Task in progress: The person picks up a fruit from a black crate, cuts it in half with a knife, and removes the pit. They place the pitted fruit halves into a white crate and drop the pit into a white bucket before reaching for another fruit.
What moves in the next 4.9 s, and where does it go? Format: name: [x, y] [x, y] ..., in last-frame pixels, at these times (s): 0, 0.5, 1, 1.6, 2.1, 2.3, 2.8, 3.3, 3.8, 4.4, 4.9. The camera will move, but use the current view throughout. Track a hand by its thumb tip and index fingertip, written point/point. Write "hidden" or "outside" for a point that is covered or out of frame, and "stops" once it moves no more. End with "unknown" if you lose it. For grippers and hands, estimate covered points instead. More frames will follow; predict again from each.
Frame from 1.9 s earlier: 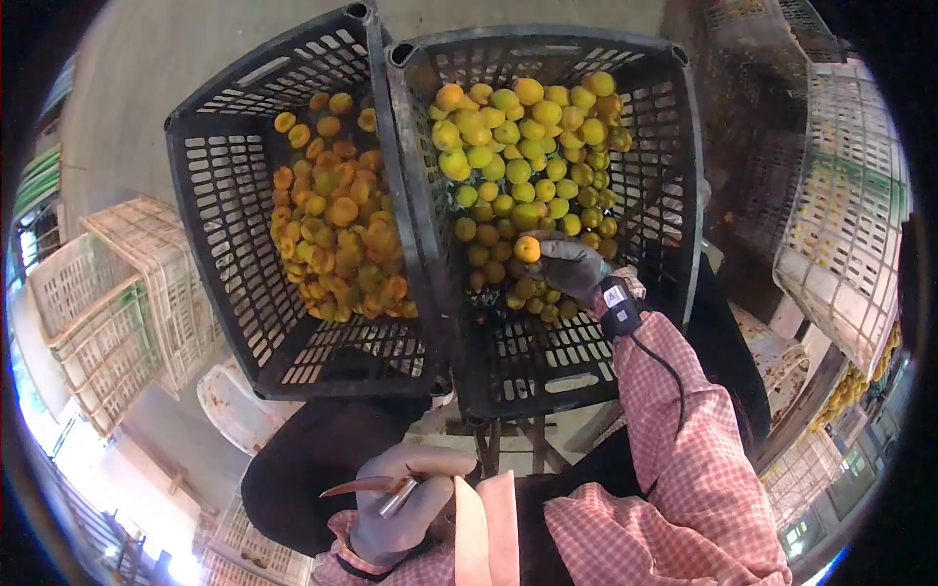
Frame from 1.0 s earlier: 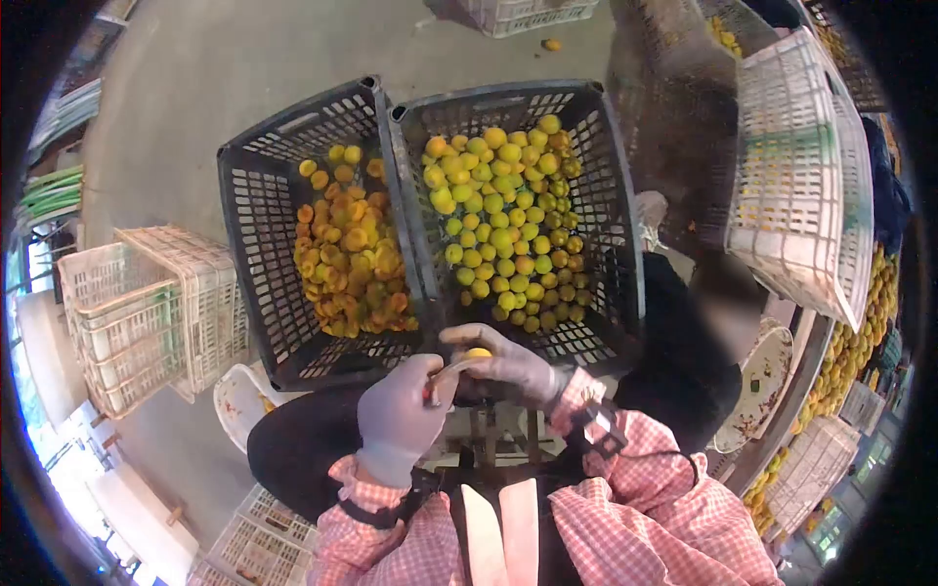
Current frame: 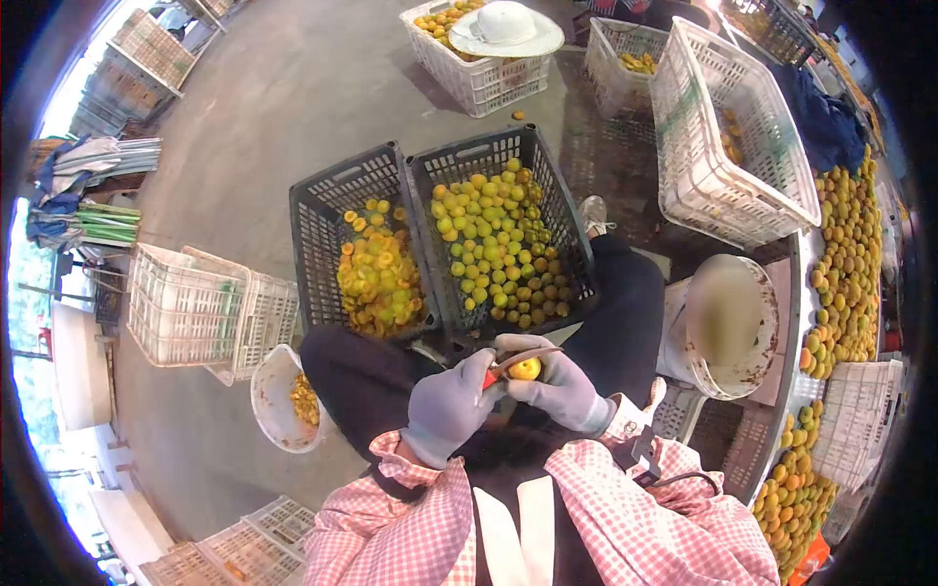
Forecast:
red-handled curved knife: [501, 368] [471, 383] [499, 400] [508, 392] [511, 390] [508, 379] [507, 354] [499, 401] [524, 370] [518, 414] [508, 422]
yellow fruit with pit: [525, 368] [529, 390] [524, 405] [531, 401] [533, 401] [528, 394] [535, 376] [541, 396] [549, 395] [549, 410] [531, 427]
left hand: [503, 388]/[488, 353] [486, 406]/[484, 386] [499, 417]/[490, 387] [510, 420]/[503, 379] [518, 416]/[500, 374] [505, 406]/[504, 363] [521, 408]/[506, 365] [511, 412]/[505, 391] [522, 396]/[504, 367] [517, 431]/[516, 436] [511, 440]/[513, 444]
right hand: [515, 387]/[504, 348] [516, 410]/[509, 375] [504, 432]/[506, 394] [510, 412]/[511, 393] [510, 414]/[516, 391] [508, 405]/[519, 378] [519, 397]/[527, 358] [522, 412]/[542, 365] [529, 408]/[527, 365] [537, 437]/[526, 388] [519, 460]/[511, 413]

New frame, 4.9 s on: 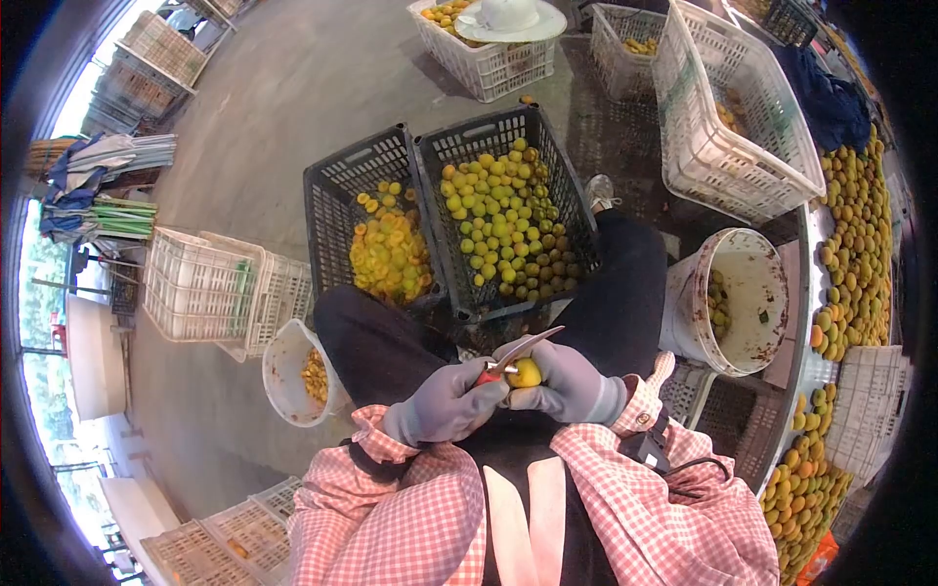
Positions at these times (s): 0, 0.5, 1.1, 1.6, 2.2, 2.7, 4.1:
red-handled curved knife: [500, 366] [500, 371] [497, 385] [504, 363] [501, 356] [505, 373] [478, 328]
yellow fruit with pit: [523, 374] [522, 375] [519, 386] [520, 366] [551, 333] [540, 349] [566, 285]
left hand: [501, 383]/[506, 392] [506, 396]/[511, 388] [510, 413]/[506, 384] [517, 390]/[517, 374] [519, 374]/[502, 321] [518, 386]/[496, 368] [486, 350]/[485, 340]
right hand: [511, 408]/[504, 359] [507, 403]/[500, 361] [507, 417]/[500, 368] [504, 386]/[506, 353] [559, 356]/[540, 295] [550, 375]/[527, 314] [577, 286]/[560, 256]

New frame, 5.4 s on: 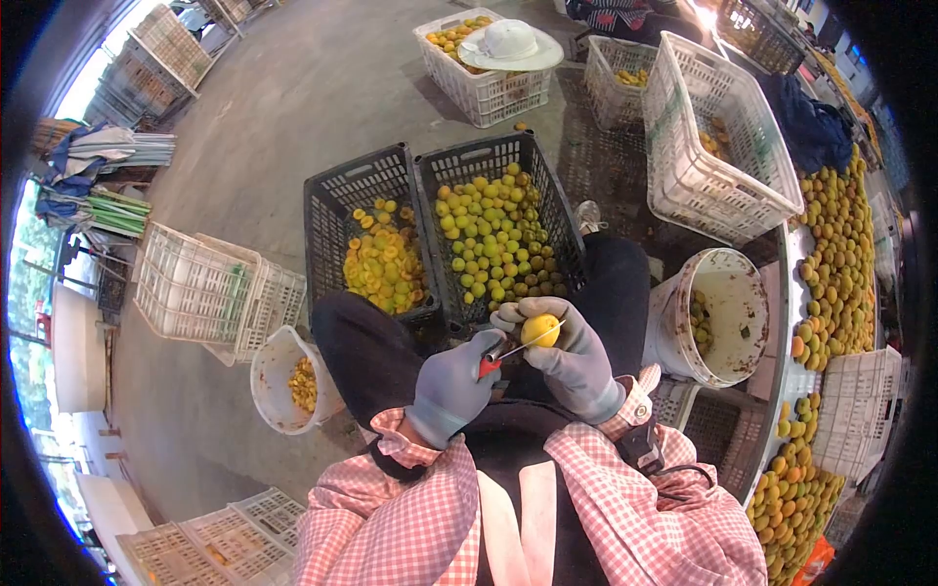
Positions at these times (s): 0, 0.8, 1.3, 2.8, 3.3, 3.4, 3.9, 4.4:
red-handled curved knife: [498, 357] [508, 328] [498, 325] [504, 311] [474, 285] [479, 287] [347, 241] [388, 247]
yellow fruit with pit: [541, 331] [542, 300] [527, 297] [524, 324] [520, 320] [487, 340] [520, 277] [484, 337]
left hand: [497, 369]/[497, 335] [505, 344]/[506, 337] [493, 338]/[494, 328] [530, 339]/[516, 291] [511, 296]/[520, 290] [482, 285]/[499, 286] [357, 227]/[380, 231] [406, 247]/[439, 234]
right hand: [534, 359]/[527, 304] [558, 297]/[530, 275] [557, 285]/[521, 280] [542, 277]/[516, 293] [528, 292]/[522, 309] [497, 303]/[503, 309] [546, 244]/[512, 262] [494, 312]/[468, 321]

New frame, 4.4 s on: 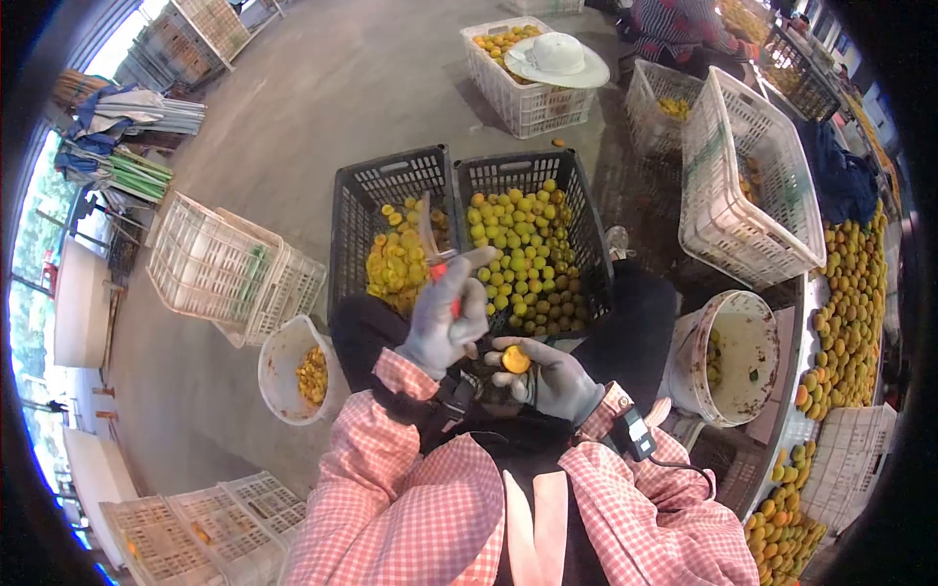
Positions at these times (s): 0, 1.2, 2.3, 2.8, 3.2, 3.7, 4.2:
red-handled curved knife: [435, 259] [457, 310] [465, 312] [453, 323] [461, 325] [467, 337] [469, 298]
yellow fruit with pit: [516, 359] [523, 383] [526, 387] [527, 384] [526, 386] [540, 403] [537, 367]
left hand: [455, 263]/[488, 253] [486, 303]/[523, 309] [501, 312]/[539, 321] [483, 315]/[522, 335] [493, 324]/[524, 345] [500, 335]/[535, 358] [499, 287]/[531, 304]
right hand: [530, 336]/[502, 341] [518, 388]/[507, 377] [518, 395]/[512, 378] [511, 391]/[510, 373] [513, 402]/[509, 381] [510, 414]/[519, 383] [517, 381]/[526, 364]

